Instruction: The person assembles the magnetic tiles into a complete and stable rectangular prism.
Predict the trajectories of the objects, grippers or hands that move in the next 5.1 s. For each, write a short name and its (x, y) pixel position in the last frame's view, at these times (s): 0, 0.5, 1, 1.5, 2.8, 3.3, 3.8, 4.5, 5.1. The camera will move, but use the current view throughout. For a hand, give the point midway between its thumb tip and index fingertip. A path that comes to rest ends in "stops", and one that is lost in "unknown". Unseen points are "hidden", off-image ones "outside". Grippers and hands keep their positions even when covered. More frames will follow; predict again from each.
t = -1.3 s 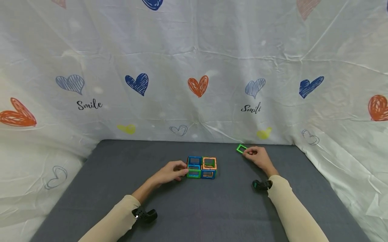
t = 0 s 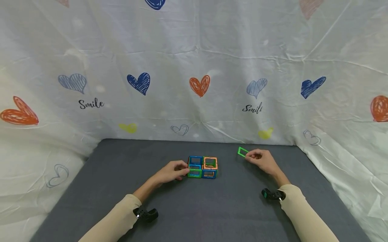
green square magnetic tile: (243, 153) (237, 153) (228, 154) (216, 155) hidden (195, 162) stops
left hand: (188, 171) (188, 170) (188, 170) (188, 170) (188, 170) (188, 170) (186, 161) (190, 162) (189, 162)
right hand: (245, 158) (240, 159) (231, 159) (218, 161) unknown

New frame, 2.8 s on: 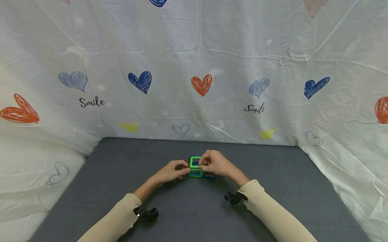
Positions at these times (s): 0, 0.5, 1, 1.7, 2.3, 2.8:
left hand: (189, 170) (189, 170) (187, 161) (191, 162) stops

